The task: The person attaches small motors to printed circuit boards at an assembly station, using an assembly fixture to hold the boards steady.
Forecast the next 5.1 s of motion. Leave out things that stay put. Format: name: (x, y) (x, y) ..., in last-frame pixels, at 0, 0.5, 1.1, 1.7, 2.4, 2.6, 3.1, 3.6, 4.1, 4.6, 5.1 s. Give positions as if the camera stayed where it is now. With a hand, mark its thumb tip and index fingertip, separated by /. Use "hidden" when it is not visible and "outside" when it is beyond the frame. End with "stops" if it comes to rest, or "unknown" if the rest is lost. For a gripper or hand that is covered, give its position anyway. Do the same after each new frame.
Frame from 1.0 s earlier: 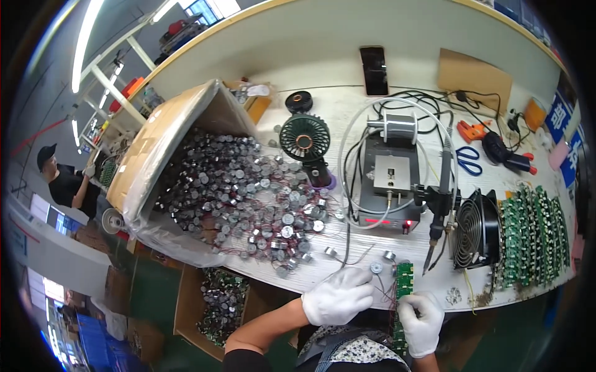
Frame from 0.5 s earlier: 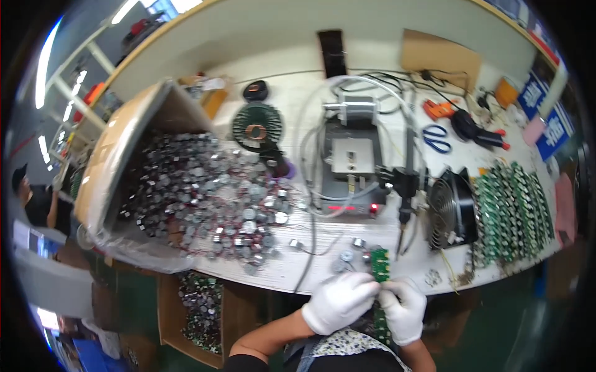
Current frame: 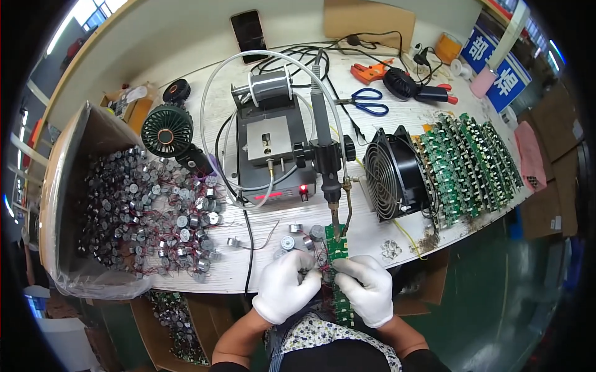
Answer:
left hand: (317, 272)/(310, 267) (315, 268)/(309, 265) (320, 280)/(316, 276) (314, 259)/(307, 259) (319, 249)/(315, 247) (322, 246)/(317, 245) (329, 245)/(321, 245) (325, 248)/(319, 247) (325, 248)/(318, 250) (327, 248)/(320, 248) (323, 251)/(317, 250)
right hand: (338, 278)/(339, 264) (334, 280)/(333, 265) (336, 280)/(334, 264) (338, 284)/(337, 272) (340, 285)/(339, 273) (341, 283)/(340, 271) (345, 284)/(346, 274) stops

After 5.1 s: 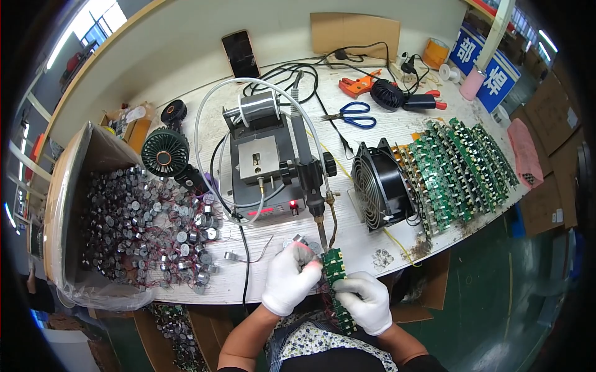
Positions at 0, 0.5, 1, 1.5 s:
green circuit board strip with wired motors: (338, 291) (340, 301) (335, 333) (317, 332)
left hand: (317, 262)/(311, 261) (310, 272)/(310, 271) (308, 331)/(309, 323) (314, 331)/(317, 322)
right hand: (340, 295)/(338, 285) (341, 303)/(338, 295) (339, 340)/(332, 336) (331, 337)/(322, 321)

